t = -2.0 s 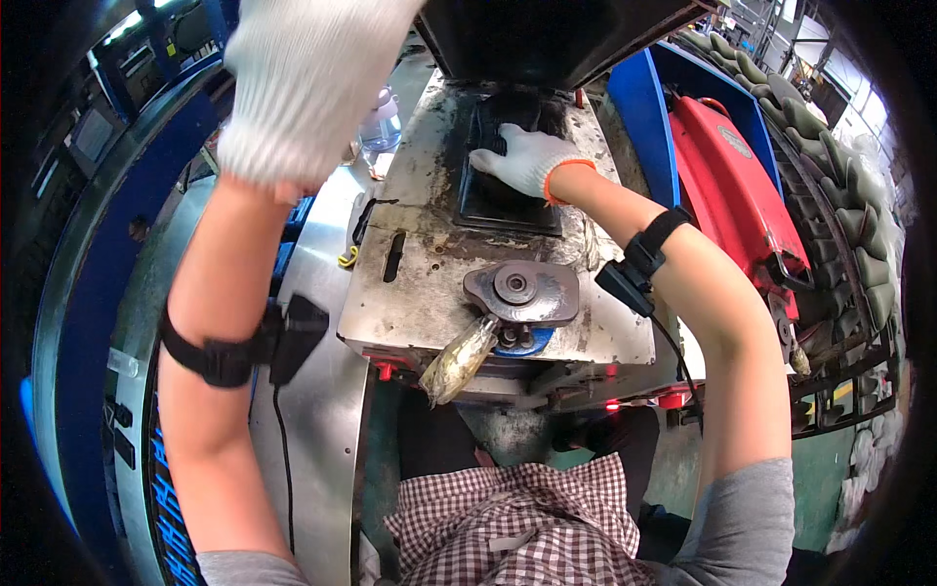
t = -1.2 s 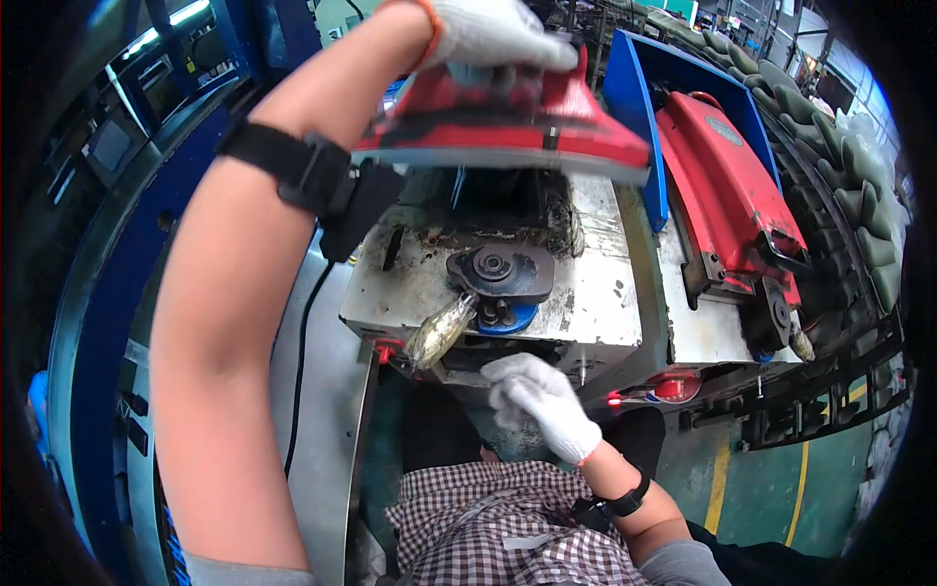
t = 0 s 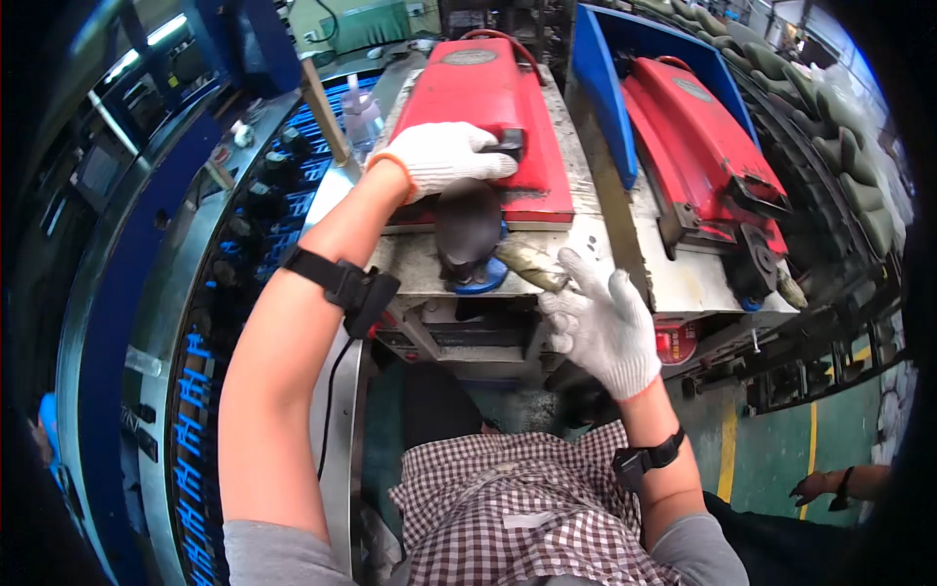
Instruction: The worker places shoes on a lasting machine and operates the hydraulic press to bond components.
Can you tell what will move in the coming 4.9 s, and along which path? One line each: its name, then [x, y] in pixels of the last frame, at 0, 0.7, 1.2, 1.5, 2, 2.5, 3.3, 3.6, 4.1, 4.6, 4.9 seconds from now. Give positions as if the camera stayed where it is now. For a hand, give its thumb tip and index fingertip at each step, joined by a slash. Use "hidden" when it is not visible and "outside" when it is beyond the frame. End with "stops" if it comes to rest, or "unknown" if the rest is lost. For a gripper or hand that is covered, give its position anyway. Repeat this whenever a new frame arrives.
red press lid with black handle: [476, 125] [496, 121] stops
cam lock lever with taped handle: [769, 272] [758, 267] [756, 264] [757, 262] [757, 263] [756, 263] [752, 261] stops
left hand: [510, 166]/[487, 155] [602, 157]/[587, 121] [738, 219]/[754, 187] [742, 206]/[743, 192] [742, 206]/[744, 191] stops
right hand: [623, 267]/[555, 251] [780, 254]/[776, 260] [778, 254]/[776, 263] stops

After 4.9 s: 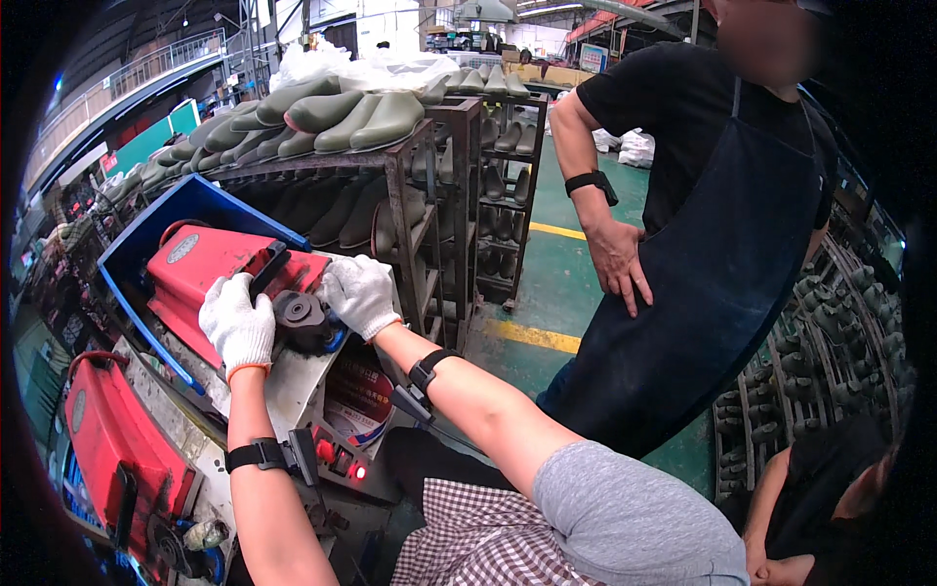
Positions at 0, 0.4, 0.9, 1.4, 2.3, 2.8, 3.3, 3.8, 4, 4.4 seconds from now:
red press lid with black handle: [217, 278] [217, 278] [217, 278] [217, 278] [217, 278] [214, 279] [245, 253] [179, 224] [169, 229] [171, 196]
cam lock lever with taped handle: [315, 306] [314, 306] [321, 302] [322, 299] [316, 304] [319, 303] [311, 334] stops
black shoe on green last: hidden hidden hidden hidden hidden hidden hidden [227, 296] [223, 285] [164, 462]
left hand: [259, 298]/[247, 280] [255, 296]/[246, 281] [263, 295]/[254, 283] [80, 232]/[71, 239] [266, 305]/[271, 265] [268, 298]/[273, 260] [237, 267]/[227, 224] [148, 184]/[122, 138] [140, 196]/[118, 147] [183, 539]/[175, 495]
right hand: [325, 279]/[332, 274] [327, 276]/[332, 273] [332, 277]/[337, 272] [336, 272]/[339, 270] [325, 275]/[325, 262] [323, 286]/[336, 281] [301, 318]/[311, 306] [236, 320]/[231, 275] [206, 268]/[222, 262] [240, 442]/[207, 422]

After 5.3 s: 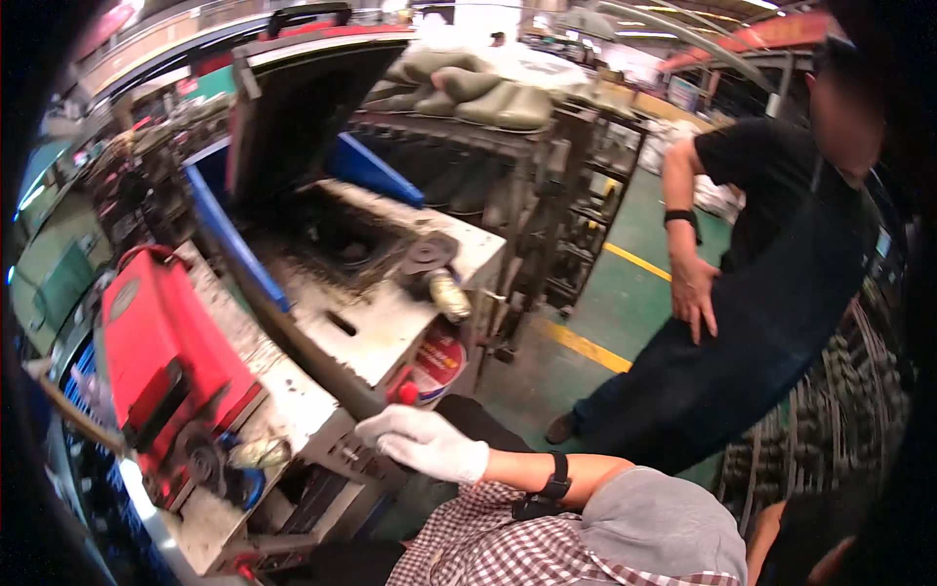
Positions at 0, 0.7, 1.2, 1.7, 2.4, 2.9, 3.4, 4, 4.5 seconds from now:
red press lid with black handle: [300, 110] [300, 110] [300, 110] [300, 110] [300, 110] [300, 110] [290, 140] [368, 144] [331, 208]
cam lock lever with taped handle: [436, 272] [436, 272] [436, 272] [436, 272] [436, 272] [436, 272] [436, 272] [407, 285] [438, 268]
black shoe on green last: hidden hidden hidden hidden [168, 575] [347, 228] [330, 228] [348, 221] hidden
left hand: outside outside outside outside outside [243, 181]/[174, 133] [284, 32]/[282, 6] [351, 113]/[334, 86] [370, 249]/[381, 213]
right hand: [379, 446]/[360, 434] [384, 465]/[363, 458] [373, 466]/[356, 459] [366, 482]/[351, 478] [366, 556]/[280, 481] [355, 220]/[345, 190] [328, 255]/[322, 214] [415, 316]/[384, 277] [460, 309]/[443, 294]

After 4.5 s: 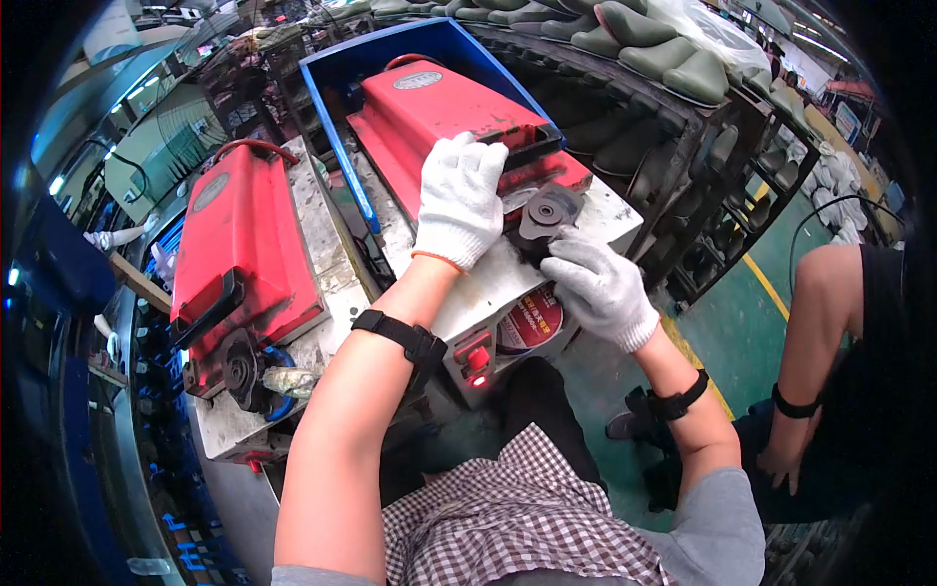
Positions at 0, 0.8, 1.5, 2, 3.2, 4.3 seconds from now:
cam lock lever with taped handle: [558, 230] [583, 211] stops
left hand: [484, 187]/[504, 150] [264, 272]/[258, 248] [239, 290]/[221, 299] [238, 289]/[219, 300] [239, 297]/[222, 296] [236, 298]/[221, 298]
right hand: [568, 286]/[552, 264] [504, 179]/[497, 157] [503, 176]/[500, 153] [508, 172]/[498, 152] stops

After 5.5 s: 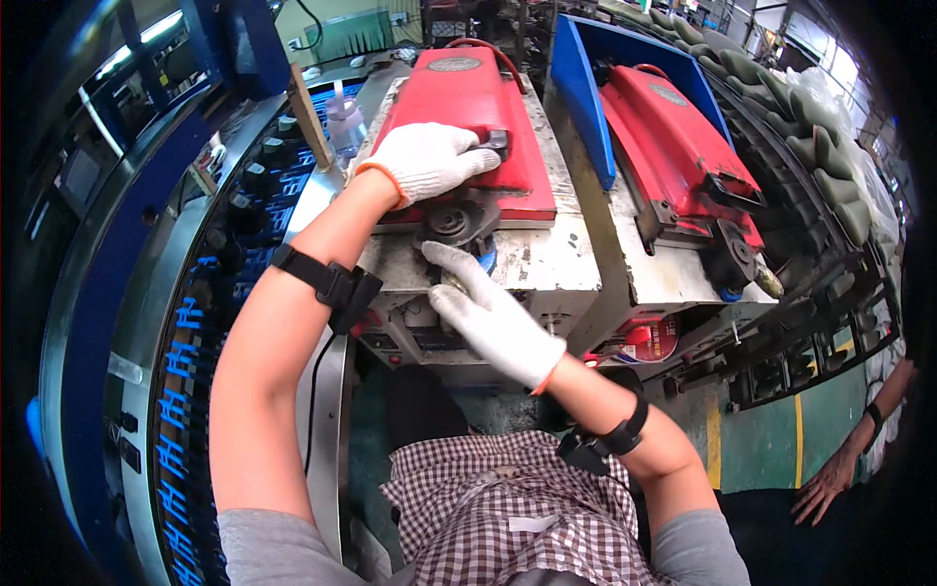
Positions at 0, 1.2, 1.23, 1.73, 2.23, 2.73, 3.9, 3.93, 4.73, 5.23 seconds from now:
red press lid with black handle: [461, 125] [461, 125] [461, 125] [461, 125] [461, 125] [461, 125] [461, 125] [461, 125] [461, 125] [459, 25]
cam lock lever with taped handle: [454, 242] [433, 254] stops
black shoe on green last: hidden [453, 132] [450, 132] [317, 222] [188, 332] [205, 339] hidden hidden hidden hidden
black shoe on green last: hidden hidden hidden [162, 472] [162, 472] [158, 477] [334, 178] [355, 175] [442, 131] [451, 135]
left hand: [492, 160]/[465, 163] [391, 142]/[366, 67] [380, 155]/[352, 88] [258, 246]/[311, 203] [199, 325]/[189, 332] [162, 420]/[151, 446] [281, 221]/[324, 189] [304, 206]/[338, 175] outside outside
right hand: [429, 292]/[428, 254] [412, 168]/[422, 125] [416, 157]/[425, 119] [345, 219]/[347, 162] [613, 140]/[603, 111] [582, 202]/[568, 182] [366, 179]/[361, 178] [386, 160]/[373, 169] [424, 149]/[452, 126] [444, 138]/[452, 121]

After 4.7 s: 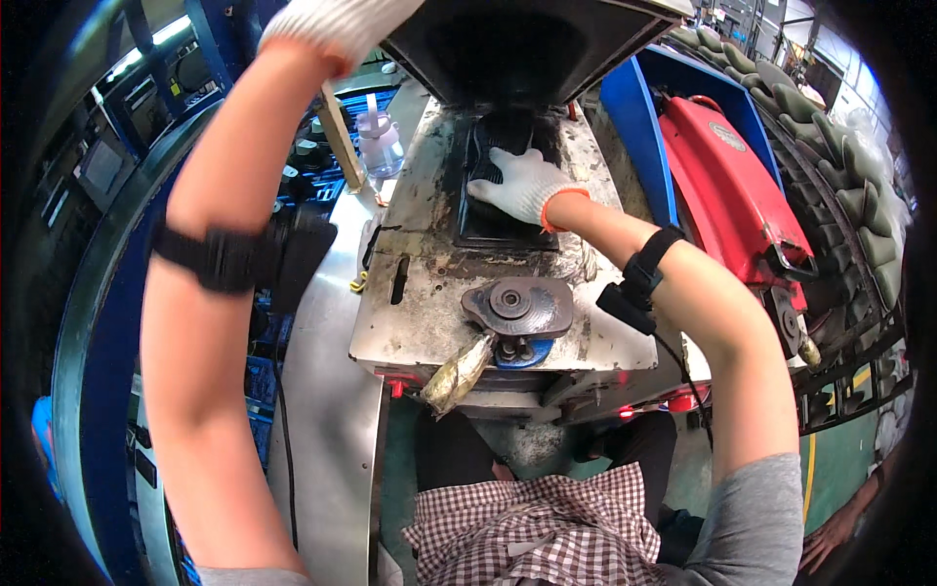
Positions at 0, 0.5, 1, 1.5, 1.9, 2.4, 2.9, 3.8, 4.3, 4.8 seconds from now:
red press lid with black handle: [527, 44] [535, 44] [531, 160] [540, 178] [579, 185] [719, 221] stops
red press lid with black handle: [732, 190] [732, 190] [732, 190] [732, 190] [732, 190] [732, 190] [732, 190] [814, 146] [819, 138] [835, 141]
cam lock lever with taped handle: [493, 325] [493, 325] [493, 325] [497, 330] [610, 349] [704, 371] stops
cam lock lever with taped handle: [795, 333] [795, 333] [795, 333] [795, 333] [795, 333] [784, 323] [781, 339] stops
black shoe on green last: hidden hidden hidden hidden hidden hidden hidden [746, 213] [752, 213] [672, 314]
left hand: outside outside [579, 140]/[531, 155] [553, 233]/[522, 219] [535, 222]/[497, 224] [682, 240]/[682, 221] [729, 309]/[747, 287] [815, 127]/[821, 87] [813, 96]/[818, 47] [642, 392]/[620, 293]
right hand: [471, 187]/[501, 158] [494, 175]/[501, 152] [533, 382]/[517, 376] [464, 374]/[423, 366] [634, 355]/[598, 341] [795, 317]/[791, 314] [775, 371]/[794, 350] [761, 248]/[768, 217] [764, 190]/[750, 201] [747, 383]/[704, 303]

